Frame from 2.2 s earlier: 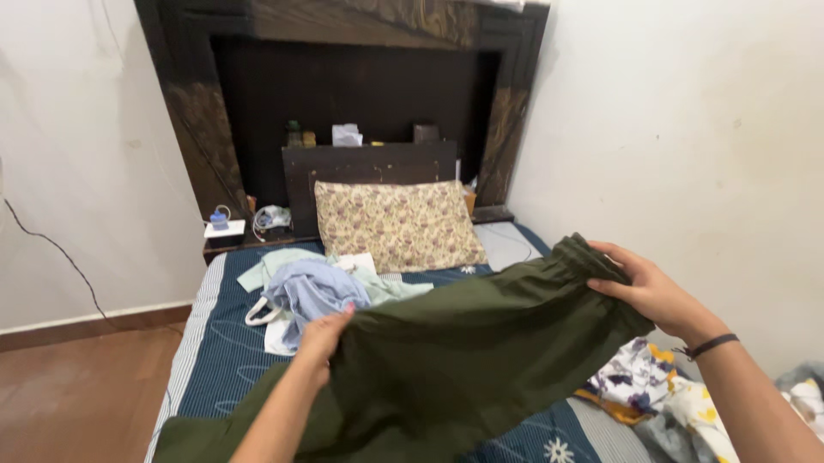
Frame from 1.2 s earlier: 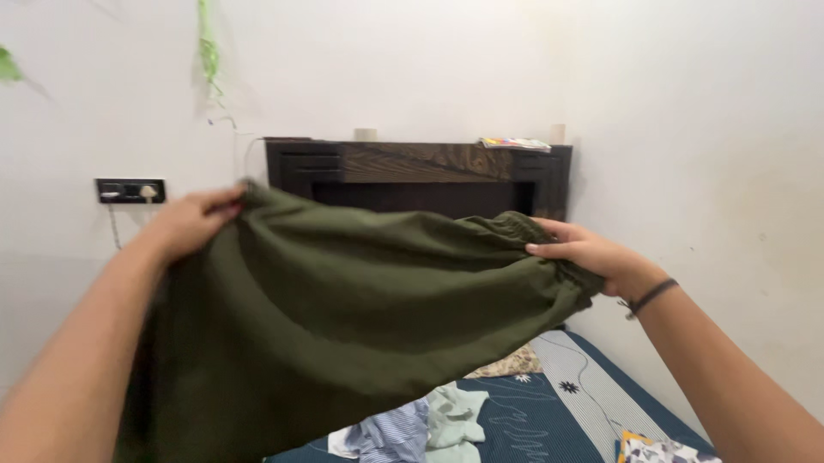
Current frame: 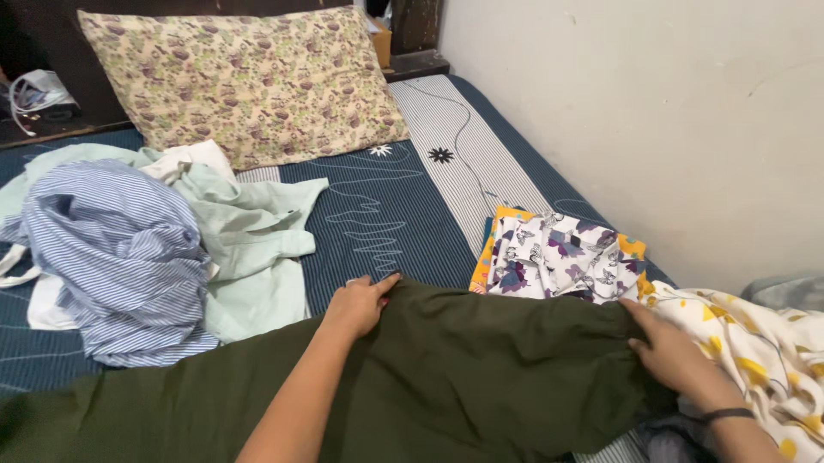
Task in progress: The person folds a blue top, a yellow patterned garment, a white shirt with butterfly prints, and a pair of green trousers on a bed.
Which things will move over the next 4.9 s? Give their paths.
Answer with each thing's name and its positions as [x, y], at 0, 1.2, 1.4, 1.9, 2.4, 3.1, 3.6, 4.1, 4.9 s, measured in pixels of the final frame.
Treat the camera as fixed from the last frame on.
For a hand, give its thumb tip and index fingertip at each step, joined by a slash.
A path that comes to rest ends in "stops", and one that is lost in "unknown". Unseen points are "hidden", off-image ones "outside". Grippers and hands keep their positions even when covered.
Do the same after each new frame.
olive green trousers: [406, 379] [250, 402] [242, 407] [212, 411] [221, 415] [231, 400] [221, 404] [253, 403] [243, 412]
left hand: [387, 296]/[397, 270] outside [51, 443]/[31, 425] outside/[83, 421] outside/[103, 441] [45, 338]/[38, 334] [159, 428]/[70, 373] outside/[118, 450] outside
right hand: [626, 341]/[620, 293] [115, 394]/[89, 366] [106, 381]/[76, 336] [165, 328]/[157, 330] [185, 334]/[180, 338] [186, 335]/[177, 334] [145, 314]/[154, 306] [131, 332]/[146, 323] [90, 350]/[96, 335]

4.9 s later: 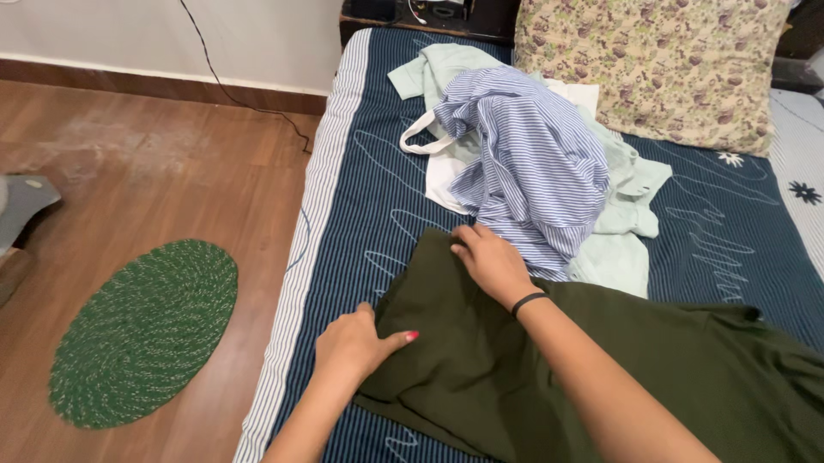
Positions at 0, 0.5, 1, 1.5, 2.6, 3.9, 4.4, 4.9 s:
olive green trousers: [586, 373] [600, 380] [617, 386] [601, 381] outside [773, 457] outside outside
left hand: [411, 339]/[364, 325] [369, 336]/[351, 321] [421, 295]/[388, 281] [386, 284]/[361, 282] [532, 344]/[495, 320] [473, 330]/[466, 308] [624, 355]/[617, 320] [582, 392]/[535, 365]
right hand: [454, 247]/[456, 236] [474, 433]/[480, 420] [523, 337]/[527, 309] [523, 329]/[532, 294] [667, 403]/[670, 375] [678, 413]/[670, 390] [667, 411]/[657, 384] [686, 407]/[696, 385]

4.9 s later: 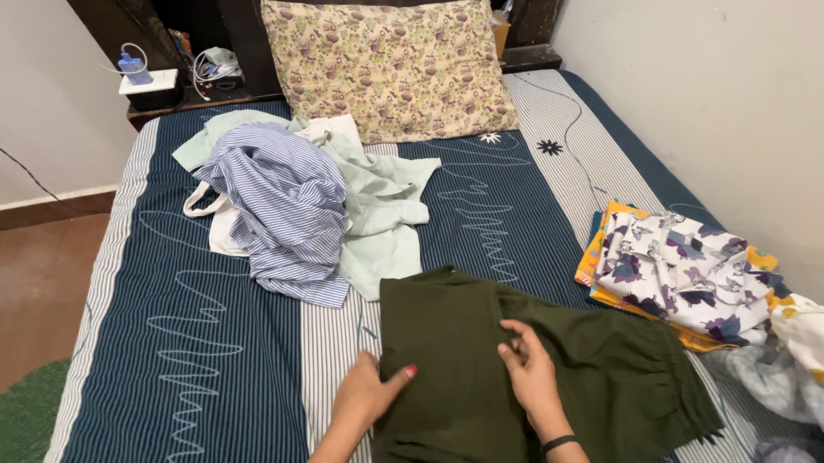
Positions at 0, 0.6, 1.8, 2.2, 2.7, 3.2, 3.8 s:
olive green trousers: [534, 370] [532, 376] [577, 392] [587, 391] [711, 359] [722, 279] [699, 281]
left hand: [409, 370]/[372, 361] [406, 397]/[388, 410] [615, 412]/[579, 347] [520, 390]/[501, 345] [535, 346]/[522, 297] [525, 339]/[514, 291] [341, 341]/[328, 297]
right hand: [501, 350]/[507, 327] outside/[412, 426] [669, 363]/[649, 376] [614, 376]/[625, 389] [731, 323]/[740, 275] [680, 324]/[677, 290] [542, 319]/[538, 281]

